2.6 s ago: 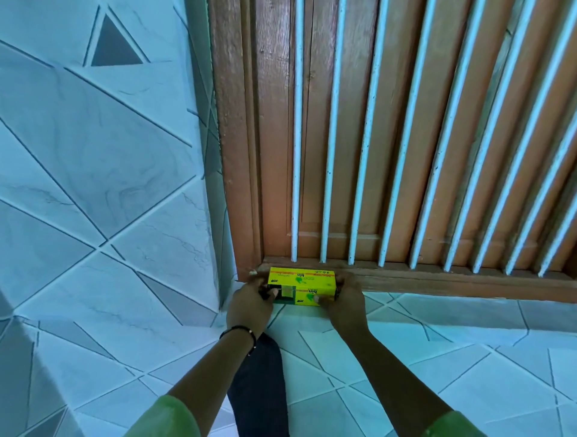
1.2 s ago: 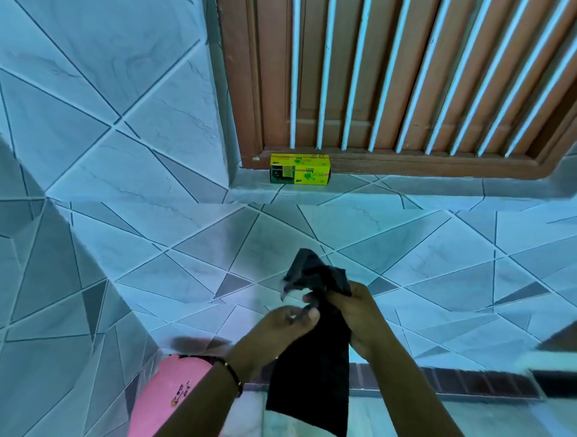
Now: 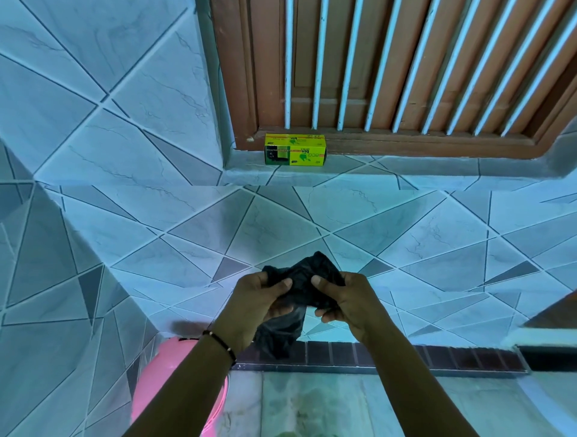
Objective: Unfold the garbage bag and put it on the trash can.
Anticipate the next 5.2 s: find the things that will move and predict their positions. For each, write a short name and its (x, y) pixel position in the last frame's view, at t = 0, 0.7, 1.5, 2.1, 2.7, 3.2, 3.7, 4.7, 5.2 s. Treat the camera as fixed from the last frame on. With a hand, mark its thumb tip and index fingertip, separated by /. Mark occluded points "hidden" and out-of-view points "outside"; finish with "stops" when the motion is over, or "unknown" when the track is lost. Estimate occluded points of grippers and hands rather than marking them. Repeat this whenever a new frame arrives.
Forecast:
black garbage bag: (291, 297) (282, 292) (295, 289) (314, 285) (320, 329) (308, 329) (309, 287) (295, 277) (292, 320)
left hand: (291, 280)/(296, 278) (280, 261)/(292, 263) (255, 260)/(260, 264) (323, 296)/(305, 271) (307, 277)/(311, 279) (321, 292)/(323, 291) (292, 246)/(300, 230) (259, 238)/(269, 238) (288, 257)/(304, 244)
right hand: (310, 278)/(312, 283) (307, 280)/(306, 283) (348, 260)/(346, 260) (338, 254)/(331, 254) (315, 273)/(316, 278) (325, 269)/(318, 252) (328, 262)/(321, 255) (369, 242)/(381, 234) (320, 258)/(315, 270)

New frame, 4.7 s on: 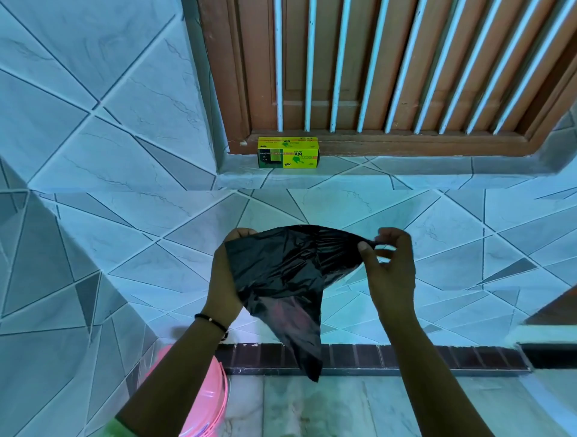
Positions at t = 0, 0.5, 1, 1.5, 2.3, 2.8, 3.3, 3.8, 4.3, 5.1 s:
black garbage bag: (288, 279) (285, 324) (302, 326) (291, 313) (291, 308) (305, 291) (295, 311) (287, 314) (296, 290) (255, 310)
left hand: (251, 242)/(261, 241) (280, 260)/(296, 247) (270, 249)/(264, 243) (299, 267)/(303, 279) (291, 272)/(295, 276) (237, 266)/(253, 262) (221, 268)/(235, 265) (272, 287)/(266, 251) (226, 266)/(237, 264) (188, 261)/(193, 260)
right hand: (362, 243)/(374, 235) (313, 260)/(308, 272) (308, 272)/(308, 276) (286, 304)/(306, 305) (312, 275)/(314, 280) (348, 280)/(344, 271) (345, 252)/(338, 250) (322, 294)/(325, 299) (372, 248)/(369, 257) (331, 325)/(276, 310)

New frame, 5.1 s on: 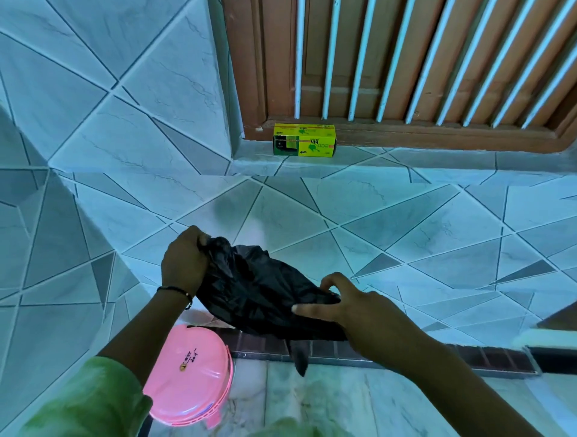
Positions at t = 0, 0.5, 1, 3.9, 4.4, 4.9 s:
black garbage bag: (266, 296) (275, 294) (283, 293) hidden hidden (195, 372)

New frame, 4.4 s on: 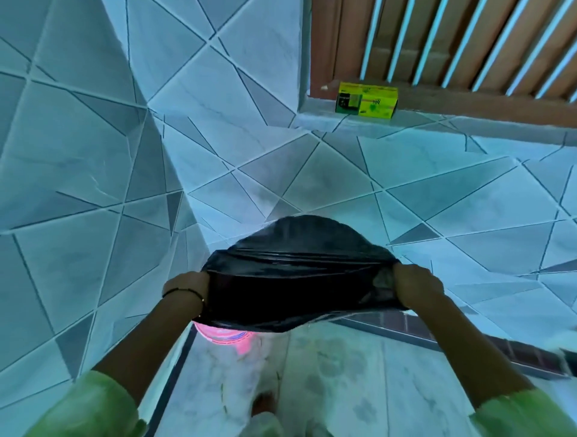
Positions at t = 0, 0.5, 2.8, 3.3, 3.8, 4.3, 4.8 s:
black garbage bag: hidden (251, 279) (213, 270) (211, 292) (218, 303) stops

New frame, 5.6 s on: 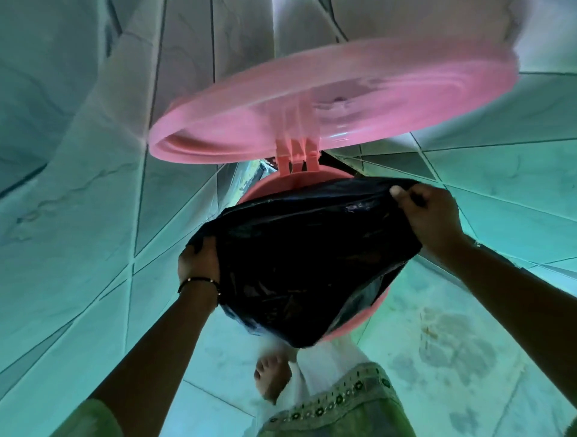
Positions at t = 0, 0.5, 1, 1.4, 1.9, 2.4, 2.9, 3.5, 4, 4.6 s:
black garbage bag: (305, 252) (312, 228) (312, 227) (307, 236) (312, 253) (310, 252) (308, 246) (307, 247) (316, 251) (310, 251)
left hand: (212, 231)/(208, 238) (224, 204)/(205, 224) (218, 214)/(212, 220) (212, 265)/(209, 248) unknown
right hand: (393, 185)/(407, 210) (376, 160)/(395, 183) (370, 180)/(395, 196) (403, 235)/(392, 214) (398, 277)/(392, 223) (388, 309)/(399, 251) (402, 244)/(389, 229) (380, 221)/(388, 231) (388, 226)/(395, 235) (419, 250)/(410, 250)

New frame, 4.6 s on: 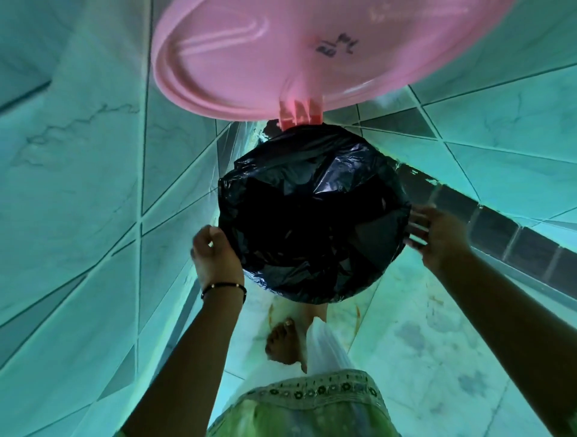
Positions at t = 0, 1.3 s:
black garbage bag: (313, 214) (222, 186)
left hand: (210, 228)/(212, 226) (268, 262)/(241, 248)
right hand: (422, 206)/(412, 207) (398, 256)/(407, 224)

